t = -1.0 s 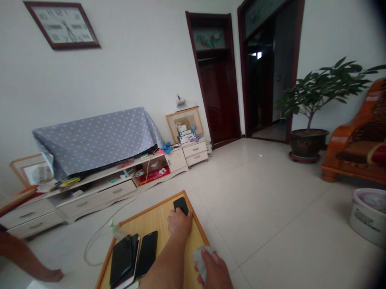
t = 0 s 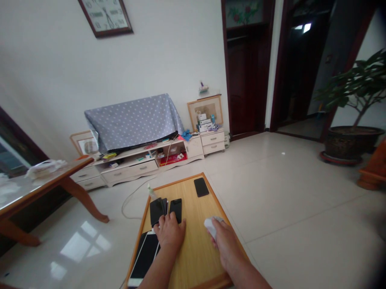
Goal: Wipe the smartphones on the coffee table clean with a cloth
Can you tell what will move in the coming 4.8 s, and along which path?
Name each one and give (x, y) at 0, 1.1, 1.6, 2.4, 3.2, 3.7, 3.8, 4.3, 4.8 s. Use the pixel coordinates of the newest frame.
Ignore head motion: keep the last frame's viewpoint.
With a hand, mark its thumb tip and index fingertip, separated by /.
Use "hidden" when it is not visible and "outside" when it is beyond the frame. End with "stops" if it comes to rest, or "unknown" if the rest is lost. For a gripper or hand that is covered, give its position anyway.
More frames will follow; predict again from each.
black smartphone with white label on back: (176, 212) (186, 233) (186, 233) (186, 233) (191, 246) (189, 251) (190, 256) (188, 257) (188, 259)
small grey-white cloth: hidden (194, 247) (188, 259) (191, 242) (188, 245) (186, 247) (190, 246) (184, 255) (187, 253)
left hand: (183, 220)/(176, 217) (190, 256)/(188, 243) (187, 259)/(188, 256) (182, 254)/(184, 243) (188, 268)/(178, 244) (184, 278)/(177, 252) (183, 282)/(178, 256) (185, 284)/(177, 261) (181, 288)/(175, 264)

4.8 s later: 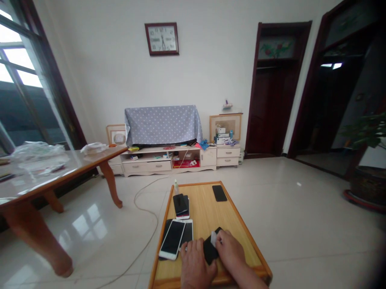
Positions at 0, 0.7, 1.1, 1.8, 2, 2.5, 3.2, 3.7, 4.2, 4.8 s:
small grey-white cloth: (214, 238) (206, 243) (205, 240) (210, 241) (216, 240) (216, 245) (227, 245) (211, 253) (211, 251) (211, 242)
left hand: (212, 260)/(205, 243) (207, 258)/(203, 241) (209, 261)/(203, 240) (210, 261)/(203, 242) (211, 262)/(204, 242) (212, 261)/(205, 245) (212, 261)/(206, 246) (208, 259)/(208, 250) (202, 256)/(206, 255) (203, 259)/(202, 245)
right hand: (220, 243)/(218, 245) (209, 243)/(211, 245) (206, 241)/(208, 244) (213, 243)/(215, 246) (219, 242)/(220, 247) (222, 247)/(224, 251) (228, 238)/(228, 241) (210, 245)/(212, 247) (209, 247)/(209, 251) (218, 244)/(214, 243)

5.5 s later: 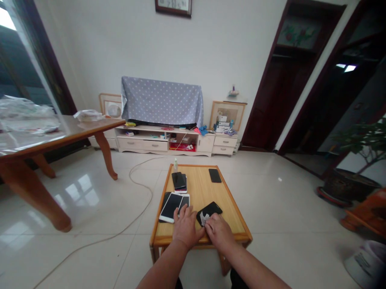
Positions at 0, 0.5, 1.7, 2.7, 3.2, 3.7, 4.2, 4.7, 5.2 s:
small grey-white cloth: (204, 218) (197, 215) (197, 211) (198, 216) (204, 214) (214, 209) (215, 205) (209, 205) (202, 211)
right hand: (208, 223)/(207, 228) (202, 217)/(199, 219) (202, 210)/(202, 213) (205, 216)/(204, 218) (210, 216)/(210, 219) (217, 213)/(217, 216) (217, 210)/(214, 210) (211, 213)/(207, 214) (207, 216)/(203, 212)

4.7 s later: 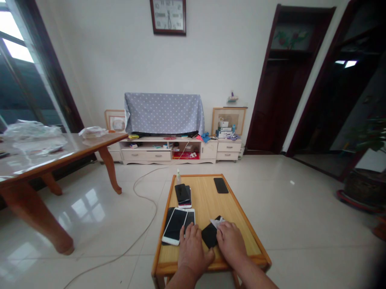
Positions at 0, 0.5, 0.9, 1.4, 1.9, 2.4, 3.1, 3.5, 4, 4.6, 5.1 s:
small grey-white cloth: (217, 223) (209, 230) (207, 230) (207, 228) (213, 229) (220, 226) (210, 240) (214, 237) (213, 238) (210, 238) (205, 235)
right hand: (220, 233)/(215, 234) (215, 238)/(210, 232) (212, 238)/(207, 230) (210, 234)/(205, 226) (217, 240)/(212, 233) (221, 232)/(218, 234) (215, 240)/(214, 243) (218, 236)/(219, 240) (216, 239)/(218, 240) (211, 241)/(214, 240) (207, 237)/(210, 238)

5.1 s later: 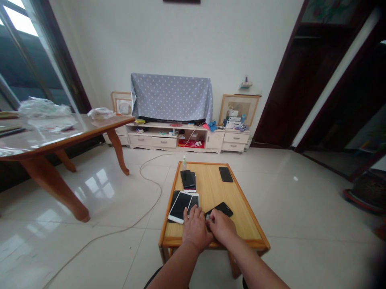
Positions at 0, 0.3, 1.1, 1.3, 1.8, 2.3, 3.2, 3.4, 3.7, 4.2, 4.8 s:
small grey-white cloth: (209, 218) (216, 211) (220, 205) (211, 213) (212, 218) (215, 220) (230, 210) (233, 208) hidden hidden hidden
right hand: (210, 219)/(213, 220) (217, 211)/(217, 212) (220, 204)/(220, 207) (215, 210)/(215, 214) (217, 217)/(217, 220) (221, 220)/(221, 223) (226, 219)/(225, 220) (235, 211)/(234, 212) (225, 217)/(224, 217) (222, 211)/(222, 212) (226, 201)/(225, 202)

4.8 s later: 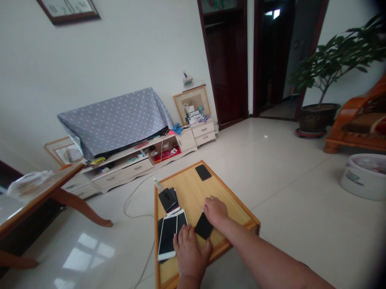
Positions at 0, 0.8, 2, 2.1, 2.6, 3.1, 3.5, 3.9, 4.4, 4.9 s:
small grey-white cloth: hidden hidden (212, 208) (212, 206) (218, 213) (222, 219) (222, 218) (219, 217) (221, 214) (221, 217)
left hand: (204, 240)/(196, 228) (205, 240)/(196, 229) (204, 240)/(196, 227) (203, 240)/(196, 227) (197, 242)/(199, 232) (206, 242)/(202, 235) (205, 241)/(199, 231) (204, 237)/(191, 226) (201, 238)/(195, 233) (211, 240)/(199, 233)
right hand: (206, 207)/(206, 208) (209, 223)/(210, 222) (214, 206)/(215, 205) (214, 205)/(214, 207) (216, 206)/(218, 207) (219, 212)/(217, 208) (219, 213)/(216, 208) (215, 211)/(212, 204) (216, 209)/(214, 204) (218, 209)/(216, 209)

